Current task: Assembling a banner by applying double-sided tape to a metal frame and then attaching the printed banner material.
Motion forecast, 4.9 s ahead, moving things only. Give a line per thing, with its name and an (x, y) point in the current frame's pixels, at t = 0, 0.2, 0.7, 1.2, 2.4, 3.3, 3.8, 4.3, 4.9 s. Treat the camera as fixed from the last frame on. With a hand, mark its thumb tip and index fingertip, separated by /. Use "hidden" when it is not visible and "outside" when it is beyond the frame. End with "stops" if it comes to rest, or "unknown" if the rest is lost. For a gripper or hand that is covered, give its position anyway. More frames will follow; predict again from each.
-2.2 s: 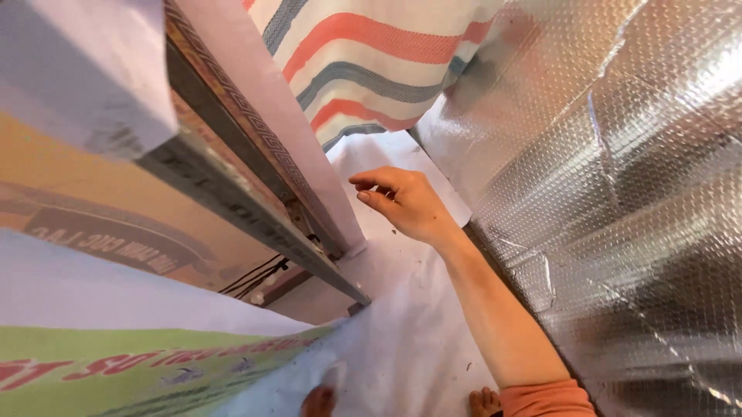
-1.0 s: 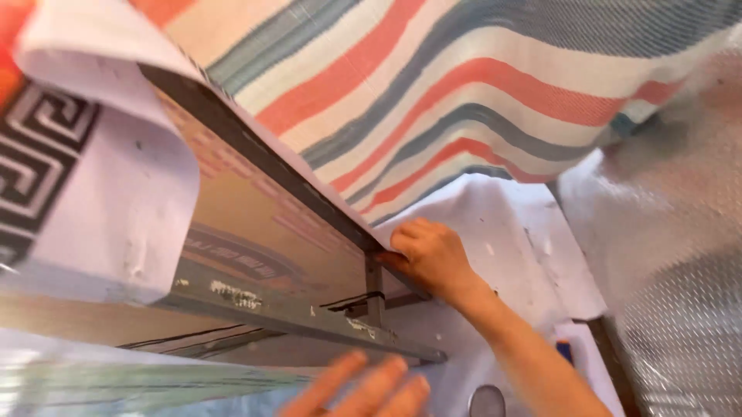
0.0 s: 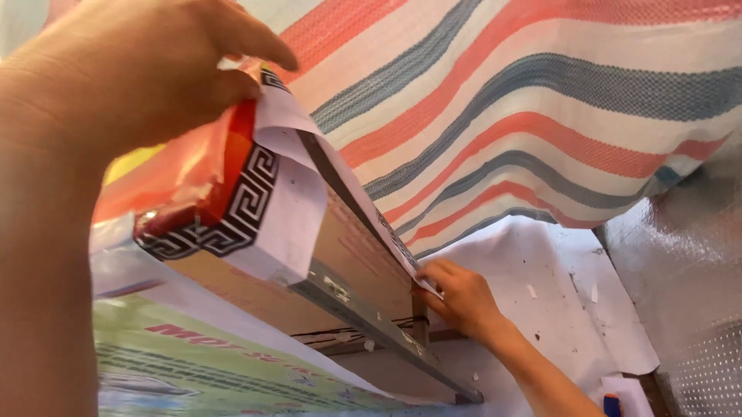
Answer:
printed banner with black key-pattern border: (362, 220) (377, 223) (376, 221) (375, 217) (343, 161) (387, 216) (394, 216) (377, 204) (363, 210)
left hand: (244, 84)/(270, 57) (254, 98)/(295, 98) (328, 162)/(353, 118) (305, 143)/(312, 155) (411, 230)/(394, 235) (387, 297)/(368, 266) (421, 247)/(418, 254) (421, 245)/(410, 256) (420, 281)/(398, 259)
right hand: (420, 292)/(421, 277) (418, 276)/(417, 241) (410, 267)/(399, 250) (394, 260)/(388, 245) (425, 256)/(423, 235) (416, 268)/(423, 270) (418, 271)/(424, 282) (431, 317)/(426, 245) (430, 285)/(443, 296)

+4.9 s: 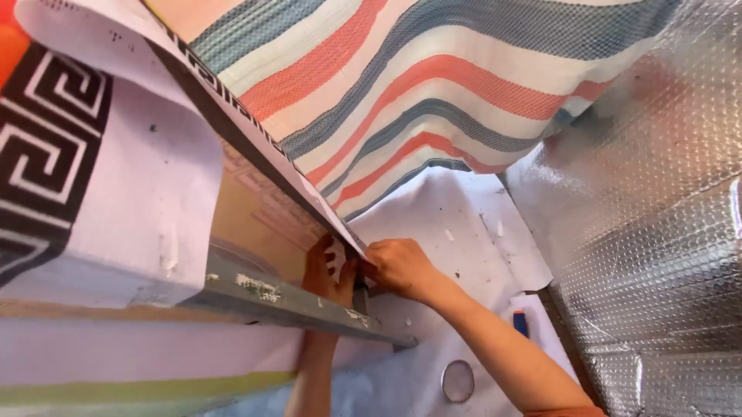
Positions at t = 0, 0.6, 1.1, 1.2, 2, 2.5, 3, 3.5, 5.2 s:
white double-sided tape roll: (458, 381) (458, 381) (458, 381) (458, 381) (458, 381) (458, 381) (458, 381) (458, 381) (419, 319)
printed banner with black key-pattern border: (272, 191) (274, 188) (252, 202) (251, 202) (243, 203) (245, 204) (234, 209) (238, 205) (263, 221)
left hand: (351, 257)/(325, 238) (361, 275)/(351, 268) (349, 266)/(335, 288) (349, 267)/(336, 288) (362, 267)/(342, 284) (357, 265)/(343, 280) (354, 268)/(342, 283) (354, 265)/(342, 282) (335, 381)/(329, 352)
right hand: (363, 260)/(378, 268) (364, 275)/(366, 273) (352, 281)/(359, 276) (363, 265)/(358, 252) (361, 280)/(371, 283) (375, 253)/(366, 241) (398, 305)/(385, 279) (393, 281)/(382, 276) (434, 300)/(434, 297)

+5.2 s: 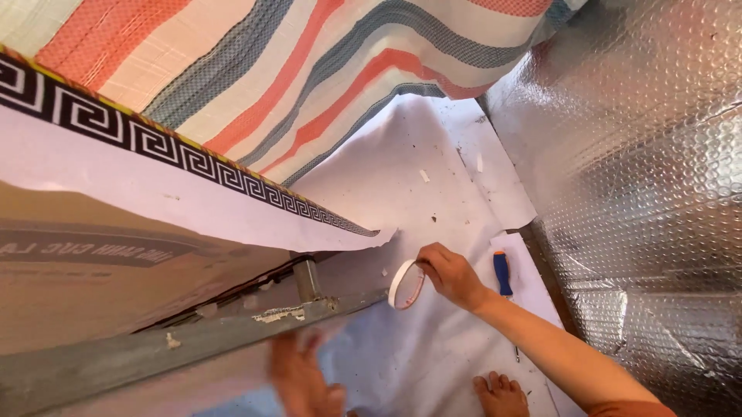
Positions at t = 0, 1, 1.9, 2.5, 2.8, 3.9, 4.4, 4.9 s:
white double-sided tape roll: (406, 284) (391, 333) (393, 362) (379, 356) (370, 357) (368, 343) (371, 345) (365, 343)
left hand: (319, 359)/(309, 330) (395, 375)/(403, 345) (387, 375)/(408, 361) (383, 371)/(381, 335) (393, 370)/(343, 336) (390, 370)/(386, 373) (393, 369)/(390, 370) (392, 365)/(390, 363)
right hand: (421, 264)/(421, 261) (398, 299)/(387, 293) (401, 339)/(385, 329) (398, 343)/(393, 333) (394, 370)/(395, 360) (400, 350)/(396, 345) stops

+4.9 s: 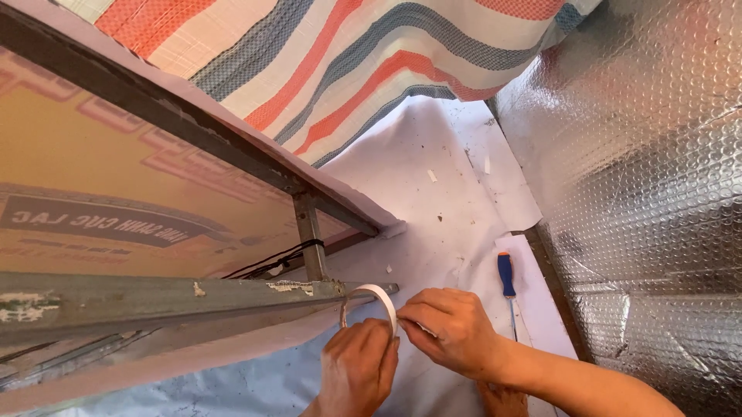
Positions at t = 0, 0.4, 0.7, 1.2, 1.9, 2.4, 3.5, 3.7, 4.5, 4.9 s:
white double-sided tape roll: (369, 312) (374, 312) (372, 309) (376, 305) (387, 291) (397, 288) (386, 302) (386, 325) (452, 334) (452, 334)
short white tape strip: hidden hidden hidden hidden hidden hidden (405, 284) (386, 269) (314, 212) (315, 212)
left hand: (394, 341)/(392, 338) (395, 341)/(391, 344) (394, 340)/(387, 345) (392, 338)/(385, 341) (396, 329)/(392, 330) (398, 329)/(398, 326) (395, 333)/(393, 337) (394, 346)/(386, 355) (267, 300)/(249, 256) (285, 227)/(234, 185)
right hand: (404, 320)/(401, 316) (411, 321)/(412, 321) (405, 318)/(402, 309) (401, 334)/(404, 314) (415, 322)/(419, 323) (416, 316)/(422, 313) (414, 286)/(415, 283) (482, 192)/(489, 188) (323, 196)/(317, 197) (321, 197)/(313, 195)

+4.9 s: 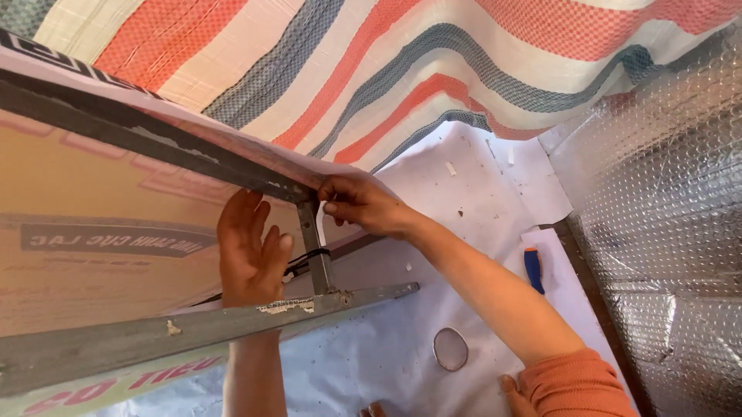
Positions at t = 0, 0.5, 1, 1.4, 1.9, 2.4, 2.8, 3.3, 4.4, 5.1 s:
printed banner with black key-pattern border: (191, 200) (191, 200) (191, 200) (191, 200) (191, 200) (191, 200) (191, 200) (218, 181) (203, 183) (204, 187)
left hand: (289, 238)/(243, 195) (321, 229)/(287, 206) (328, 231)/(296, 210) (325, 236)/(298, 215) (325, 240)/(297, 214) (331, 242)/(303, 215) (330, 231)/(293, 204) (303, 209)/(287, 200) (337, 223)/(291, 193) (332, 217)/(279, 190)
right hand: (327, 208)/(319, 206) (325, 208)/(320, 204) (321, 210)/(323, 204) (319, 208)/(322, 205) (317, 200)/(321, 201) (325, 200)/(329, 203) (322, 196)/(333, 186) (344, 211)/(335, 210) (365, 207)/(366, 199) (354, 238)/(345, 235)

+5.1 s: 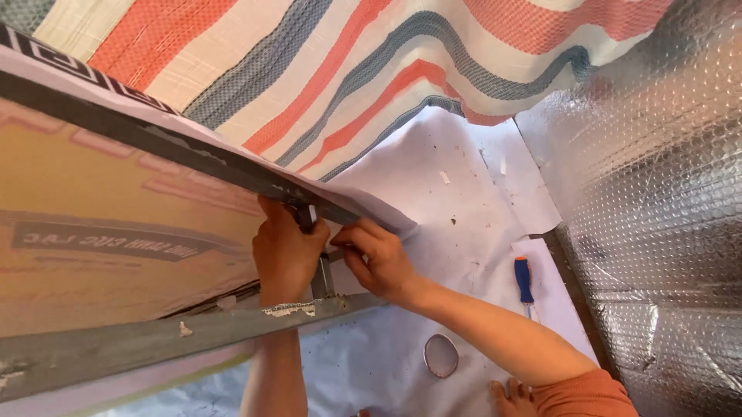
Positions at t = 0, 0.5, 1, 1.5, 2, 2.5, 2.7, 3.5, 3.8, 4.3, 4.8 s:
left hand: (319, 224)/(264, 197) (306, 240)/(279, 199) (307, 240)/(281, 200) (306, 238)/(279, 200) (306, 238)/(278, 199) (301, 234)/(279, 204) (299, 233)/(276, 204) (296, 236)/(277, 202) (291, 231)/(276, 210) (297, 232)/(285, 214) (286, 225)/(292, 235)
right hand: (343, 245)/(334, 243) (330, 240)/(325, 237) (326, 242)/(322, 236) (324, 247)/(322, 240) (343, 228)/(342, 221) (440, 221)/(427, 209) (375, 240)/(360, 236) (349, 212)/(337, 192) (341, 223)/(338, 191) (325, 228)/(308, 215) (321, 229)/(304, 211)

